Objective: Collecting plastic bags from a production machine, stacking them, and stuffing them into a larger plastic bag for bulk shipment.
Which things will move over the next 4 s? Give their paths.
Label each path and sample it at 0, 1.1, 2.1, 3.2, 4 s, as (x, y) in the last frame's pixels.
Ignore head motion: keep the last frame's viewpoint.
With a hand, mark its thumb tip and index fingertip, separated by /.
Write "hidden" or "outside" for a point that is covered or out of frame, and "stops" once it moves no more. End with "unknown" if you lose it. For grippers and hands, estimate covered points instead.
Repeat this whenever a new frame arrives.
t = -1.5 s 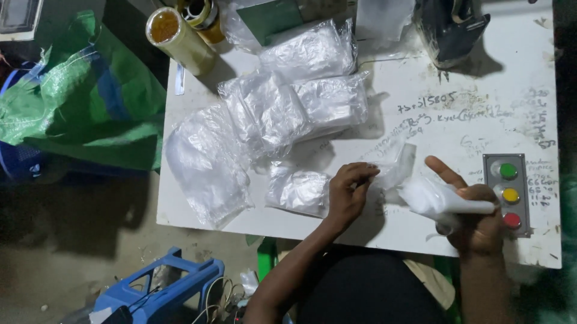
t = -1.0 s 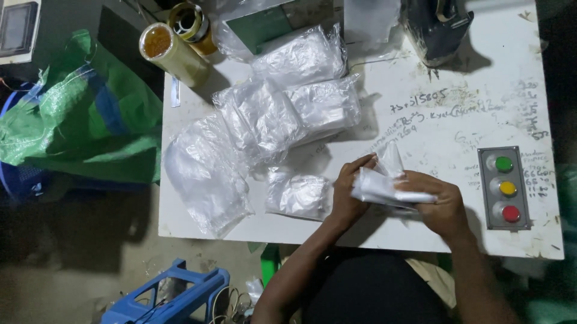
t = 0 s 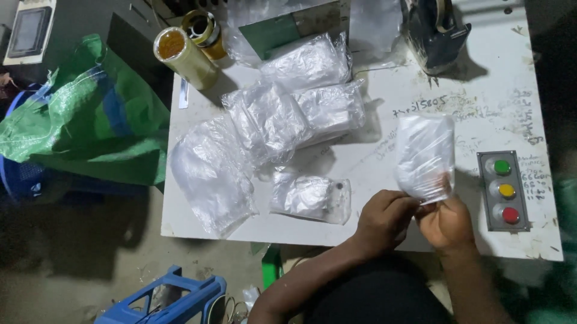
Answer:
folded stack of plastic bags: (425, 157) (319, 196) (311, 98) (307, 91) (307, 91)
clear plastic wrapper bag: (425, 160) (312, 196) (303, 98) hidden hidden
left hand: (417, 206)/(419, 203) (309, 195)/(304, 172) (313, 209)/(304, 197) (351, 182)/(348, 193) (355, 183)/(349, 193)
right hand: (434, 187)/(425, 181) (345, 179)/(340, 165) (310, 107)/(330, 74) (359, 186)/(358, 191) (400, 110)/(398, 120)

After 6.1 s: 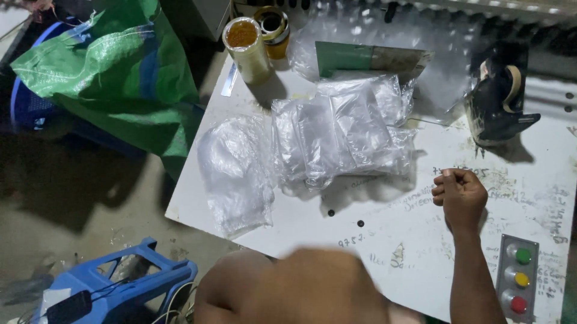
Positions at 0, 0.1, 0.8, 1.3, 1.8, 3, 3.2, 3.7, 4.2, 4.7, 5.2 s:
folded stack of plastic bags: hidden hidden (316, 40) (316, 40) (328, 35) (371, 218) (385, 245) (435, 195) (385, 221) (379, 218) (369, 239)
folded stack of plastic bags: hidden hidden (449, 77) (449, 77) (453, 74) (452, 151) stops
left hand: outside (337, 171)/(338, 130) (290, 57)/(286, 74) (287, 41)/(295, 58) (304, 8)/(318, 38) (353, 221)/(361, 187) (374, 207)/(374, 220) (393, 221)/(392, 205) (360, 232)/(357, 213) (361, 239)/(344, 224) (324, 222)/(320, 208)
right hand: (446, 171)/(443, 175) (447, 170)/(443, 174) (448, 174)/(444, 176) (479, 159)/(473, 146) (493, 75)/(475, 85) (458, 218)/(420, 190) (453, 222)/(388, 214) (411, 233)/(412, 227) (392, 265)/(432, 228) (379, 237)/(385, 221) (371, 258)/(373, 238)

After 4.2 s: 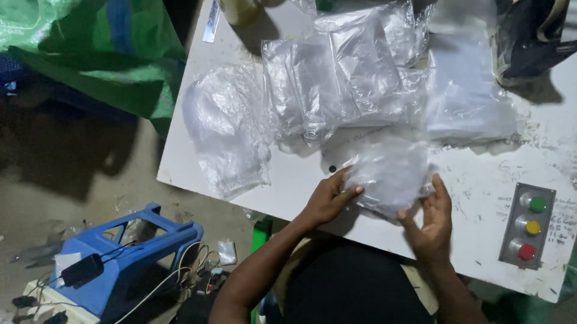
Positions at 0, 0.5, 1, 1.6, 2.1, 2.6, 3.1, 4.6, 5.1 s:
folded stack of plastic bags: (389, 176) (382, 173) (372, 195) (420, 198) (418, 211) (434, 208) (433, 229) (391, 177) (376, 191)
clear plastic wrapper bag: hidden hidden hidden (325, 162) (413, 195) (378, 187) (412, 229) (396, 178) (381, 193)
left hand: (362, 188)/(359, 168) (363, 195)/(345, 181) (323, 178)/(318, 164) (323, 182)/(324, 181) (368, 183)/(380, 186) (368, 192)/(360, 193) (369, 193)/(377, 193) (421, 224)/(420, 220) (396, 195)/(407, 173)
right hand: (396, 220)/(441, 181) (382, 193)/(389, 176) (373, 214)/(375, 194) (429, 216)/(436, 195) (422, 241)/(431, 215) (458, 223)/(448, 216) (447, 242)/(438, 209) (399, 218)/(395, 205) (406, 203)/(390, 195)

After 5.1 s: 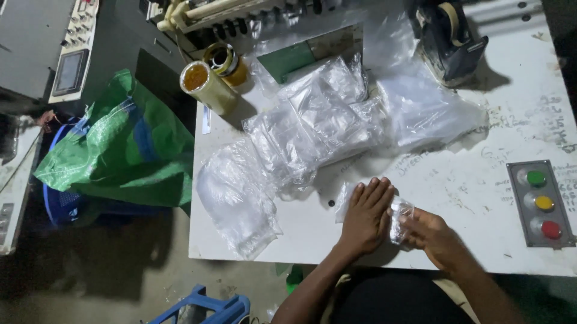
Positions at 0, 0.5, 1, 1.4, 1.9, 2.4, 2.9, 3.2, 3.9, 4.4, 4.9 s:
folded stack of plastic bags: (379, 209) (351, 158) (304, 129) stops
clear plastic wrapper bag: (379, 209) (351, 158) hidden hidden hidden hidden hidden hidden hidden hidden hidden
folded stack of plastic bags: (428, 110) (428, 110) (428, 110) (413, 114) (404, 201) (413, 202) (405, 195) (395, 186) (387, 206) (420, 205) (426, 220)
clear plastic wrapper bag: hidden hidden hidden hidden hidden hidden hidden hidden (253, 212) (291, 184) (424, 197)
left hand: (389, 207)/(393, 184) (342, 226)/(344, 221) (344, 219)/(346, 219) (346, 218)/(346, 217) (375, 186)/(381, 182) (396, 196)/(400, 200) (379, 197)/(372, 180) (369, 206)/(356, 198) (251, 206)/(245, 208) (311, 207)/(315, 208) (368, 201)/(384, 204)
right hand: (406, 212)/(391, 209) (380, 178)/(379, 175) (447, 90)/(441, 81) (411, 118)/(439, 96) (424, 193)/(411, 190) (417, 216)/(405, 200) (392, 236)/(397, 199) (394, 207)/(397, 187) (391, 214)/(396, 196) (431, 211)/(435, 195) (457, 242)/(435, 211)

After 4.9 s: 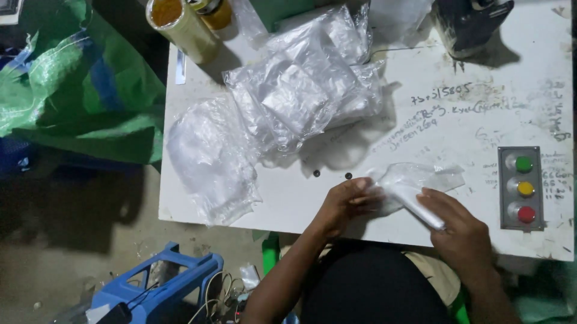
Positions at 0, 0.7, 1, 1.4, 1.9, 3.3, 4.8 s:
folded stack of plastic bags: (413, 202) (442, 190) (419, 194) (393, 202) (364, 212) (420, 171) (353, 105)
clear plastic wrapper bag: (415, 180) (378, 178) (366, 189) (357, 183) (373, 181) (412, 161) (354, 105)
left hand: (358, 179)/(372, 183) (338, 179)/(338, 178) (343, 182)/(344, 180) (327, 184)/(321, 178) (354, 194)/(345, 190) (393, 175)/(393, 173) (346, 192)/(347, 189)
right hand: (440, 227)/(424, 195) (447, 200)/(456, 184) (431, 205)/(430, 187) (412, 217)/(401, 195) (381, 217)/(374, 195) (425, 182)/(429, 168) (383, 132)/(378, 122)

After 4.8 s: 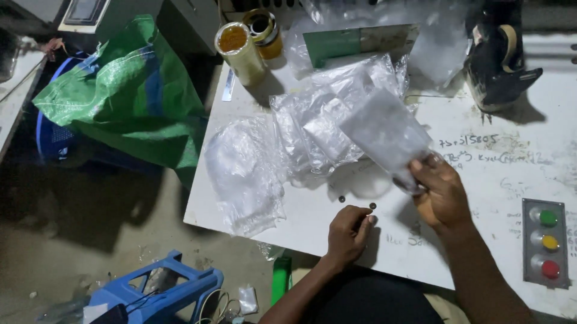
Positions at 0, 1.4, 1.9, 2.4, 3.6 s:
folded stack of plastic bags: (388, 137) (336, 110) stops
left hand: (371, 216)/(372, 214) (394, 224)/(379, 233) (393, 221)/(380, 229) (390, 223)/(378, 232) (278, 12)/(281, 52)
right hand: (413, 164)/(409, 155) (492, 190)/(482, 178) unknown

